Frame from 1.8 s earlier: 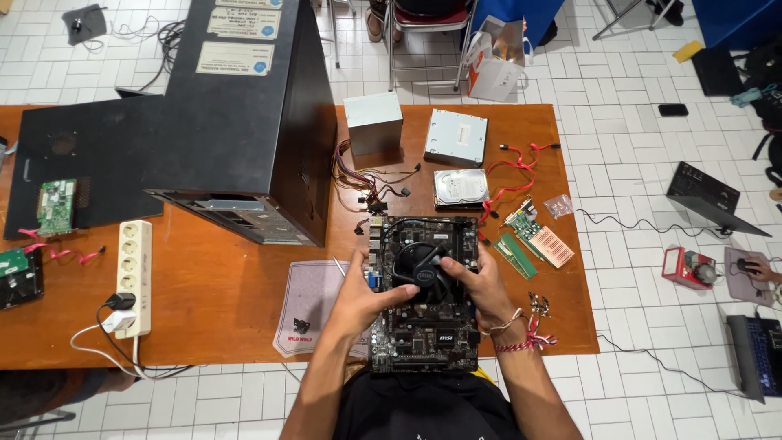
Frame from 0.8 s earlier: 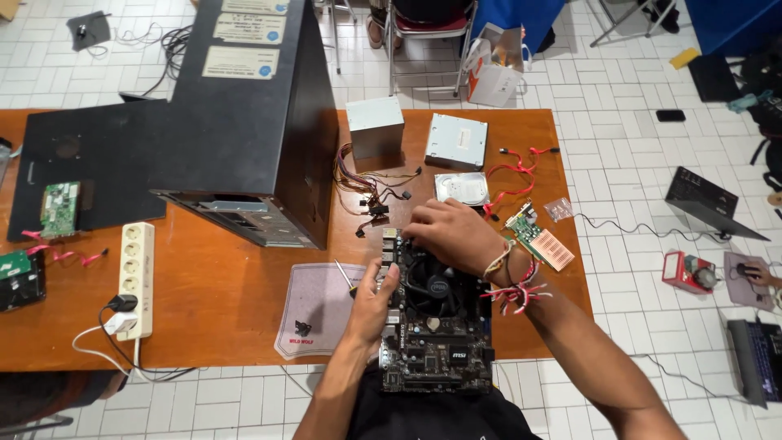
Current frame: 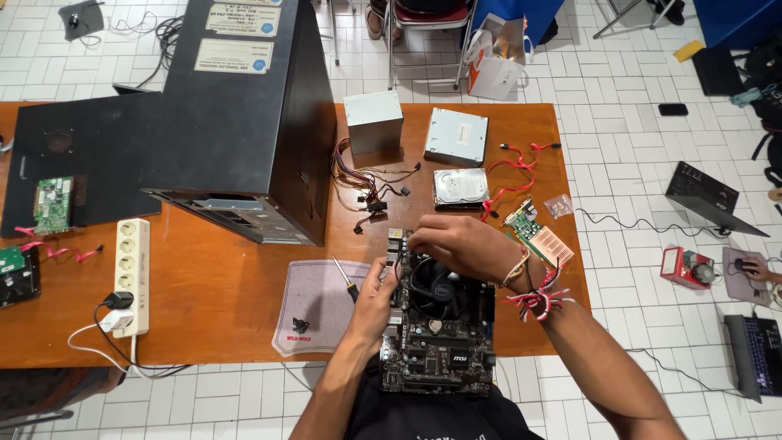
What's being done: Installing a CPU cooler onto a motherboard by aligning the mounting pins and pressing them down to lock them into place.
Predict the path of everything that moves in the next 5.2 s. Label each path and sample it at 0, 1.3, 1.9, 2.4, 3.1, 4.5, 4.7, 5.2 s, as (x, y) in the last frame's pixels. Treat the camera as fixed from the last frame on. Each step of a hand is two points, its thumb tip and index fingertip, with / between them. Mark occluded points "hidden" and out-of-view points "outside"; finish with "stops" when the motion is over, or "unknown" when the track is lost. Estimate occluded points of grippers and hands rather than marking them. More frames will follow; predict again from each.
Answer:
black MSI motherboard with CPU cooler: (437, 313) (443, 321) (435, 309) (432, 298) (433, 302) (436, 307) (435, 307) (441, 307)
left hand: (396, 267)/(403, 263) (411, 269)/(409, 268) (392, 260)/(397, 261) (381, 263)/(387, 258) (380, 265)/(387, 262) (388, 268)/(391, 262) (385, 268)/(388, 261) (392, 267)/(394, 262)
right hand: (417, 246)/(416, 249) (439, 252)/(440, 261) (456, 242)/(443, 234) (467, 253)/(462, 242) (468, 259)/(459, 262) (494, 244)/(487, 243) (488, 243)/(482, 243) (475, 244)/(471, 238)

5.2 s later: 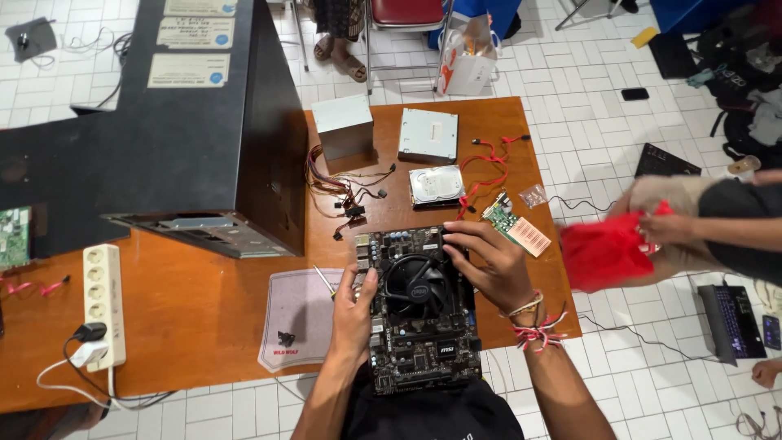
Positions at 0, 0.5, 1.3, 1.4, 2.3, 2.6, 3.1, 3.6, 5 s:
black MSI motherboard with CPU cooler: (419, 309) (412, 305) (414, 307) (414, 308) (412, 311) (412, 308) (411, 310) (395, 303) (406, 313)
left hand: (368, 273)/(370, 268) (362, 273)/(362, 265) (367, 275)/(368, 265) (367, 275)/(369, 267) (365, 284)/(361, 265) (366, 280)/(358, 263) (358, 279)/(357, 259) (347, 280)/(334, 258) (363, 285)/(359, 264)
right hand: (446, 244)/(441, 238) (444, 237)/(446, 222) (442, 235)/(443, 229) (442, 236)/(442, 232) (440, 237)/(446, 217) (445, 235)/(460, 222) (449, 234)/(461, 226) (444, 236)/(455, 227) (437, 234)/(423, 211)

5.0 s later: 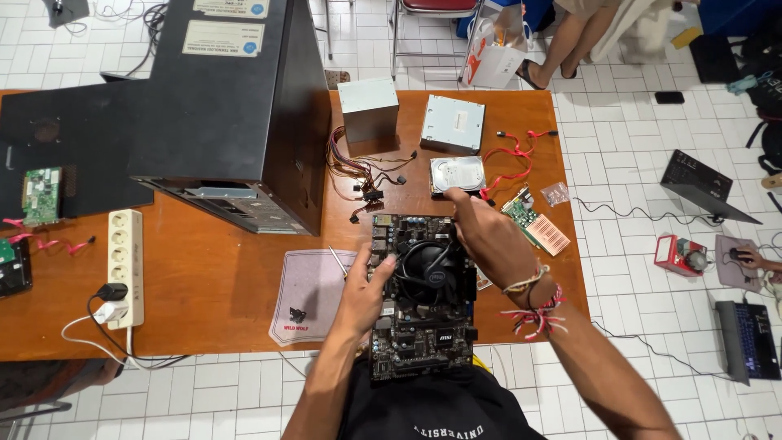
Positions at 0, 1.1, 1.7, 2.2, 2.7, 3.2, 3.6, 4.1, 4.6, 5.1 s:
left hand: (382, 266)/(379, 245) (401, 261)/(401, 248) (387, 264)/(390, 246) (387, 263)/(391, 244) (388, 264)/(389, 244) (383, 264)/(384, 244) (378, 259)/(374, 240) (376, 260)/(373, 237) (375, 265)/(373, 245) (375, 265)/(374, 245)
right hand: (461, 220)/(449, 196) (475, 226)/(451, 198) (459, 222)/(457, 196) (462, 220)/(456, 196) (460, 220)/(452, 201) (464, 215)/(460, 197) (463, 222)/(454, 198) (459, 219)/(447, 212) (457, 219)/(447, 218) (453, 219)/(447, 221)

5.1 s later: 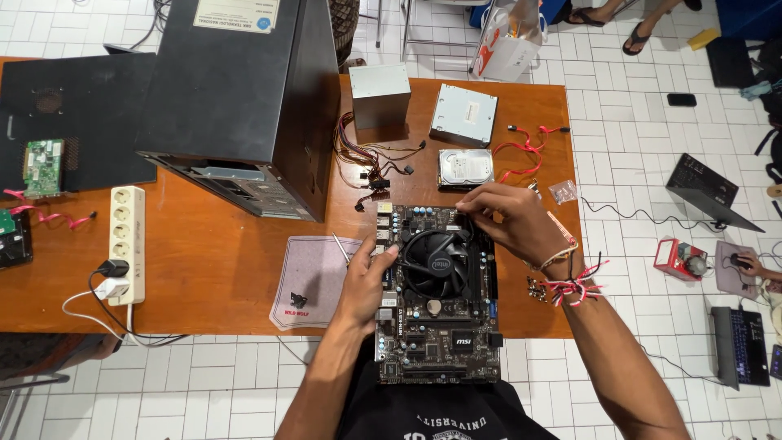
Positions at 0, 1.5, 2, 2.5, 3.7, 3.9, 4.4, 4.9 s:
black MSI motherboard with CPU cooler: (436, 295) (431, 296) (431, 299) (431, 294) (426, 287) (422, 286) (413, 290) (419, 295)
left hand: (386, 256)/(383, 235) (383, 261)/(381, 239) (385, 265)/(379, 241) (384, 260)/(382, 235) (369, 253)/(370, 231) (368, 254)/(366, 232) (366, 255)/(361, 235) (373, 256)/(365, 235)
right hand: (467, 213)/(461, 215) (464, 221)/(456, 210) (464, 222)/(457, 212) (464, 218)/(457, 209) (453, 212)/(454, 200) (450, 210)/(450, 201) (444, 218)/(439, 209) (450, 220)/(445, 211)

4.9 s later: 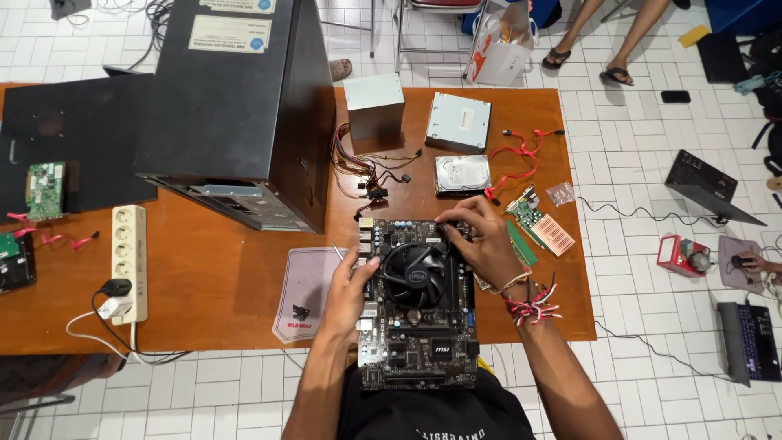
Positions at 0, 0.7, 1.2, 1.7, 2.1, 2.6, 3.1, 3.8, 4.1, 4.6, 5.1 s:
black MSI motherboard with CPU cooler: (417, 304) (419, 298) (418, 291) (420, 291) (424, 292) (426, 295) (429, 294) (426, 292) (426, 294) (426, 287) (426, 284)
left hand: (370, 267)/(362, 246) (385, 279)/(369, 243) (376, 267)/(362, 238) (378, 257)/(361, 240) (381, 265)/(391, 246) (386, 267)/(390, 260) (385, 267)/(385, 267) (386, 267)/(390, 256) (387, 266)/(389, 265) (377, 255)/(357, 215) (388, 273)/(365, 236)
right hand: (444, 228)/(439, 220) (443, 222)/(440, 215) (438, 236)/(440, 214) (443, 241)/(448, 219) (450, 246)/(453, 225) (476, 241)/(470, 222) (461, 240)/(460, 219) (452, 243)/(456, 227) (450, 245)/(455, 228) (486, 233)/(478, 224) (474, 223)/(465, 203)

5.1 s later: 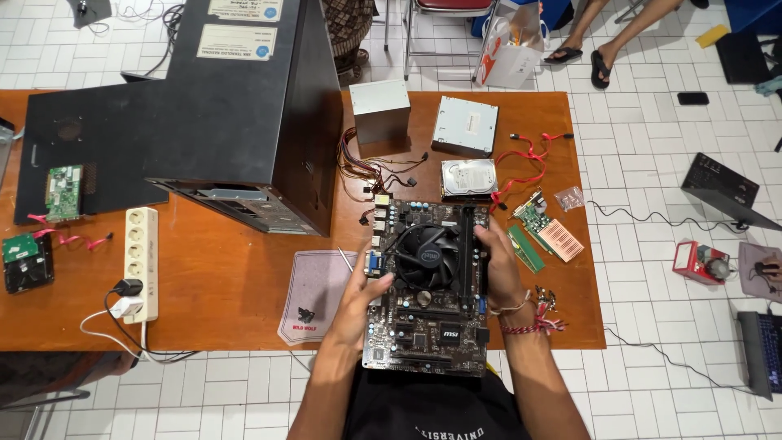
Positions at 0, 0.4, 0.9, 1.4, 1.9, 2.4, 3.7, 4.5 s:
black MSI motherboard with CPU cooler: (429, 288) (419, 292) (420, 294) (420, 297) (420, 295) (419, 295) (420, 295) (413, 284)
left hand: (389, 277)/(368, 240) (379, 295)/(357, 250) (384, 300)/(362, 249) (383, 305)/(364, 250) (376, 307)/(359, 258) (375, 304)/(358, 257) (377, 305)/(359, 256) (373, 297)/(353, 249)
right hand: (478, 228)/(469, 208) (491, 214)/(482, 199) (461, 204)/(474, 210) (459, 205)/(476, 217) (479, 198)/(474, 209) (468, 203)/(472, 208) (470, 202)/(473, 211) (463, 245)/(465, 233)

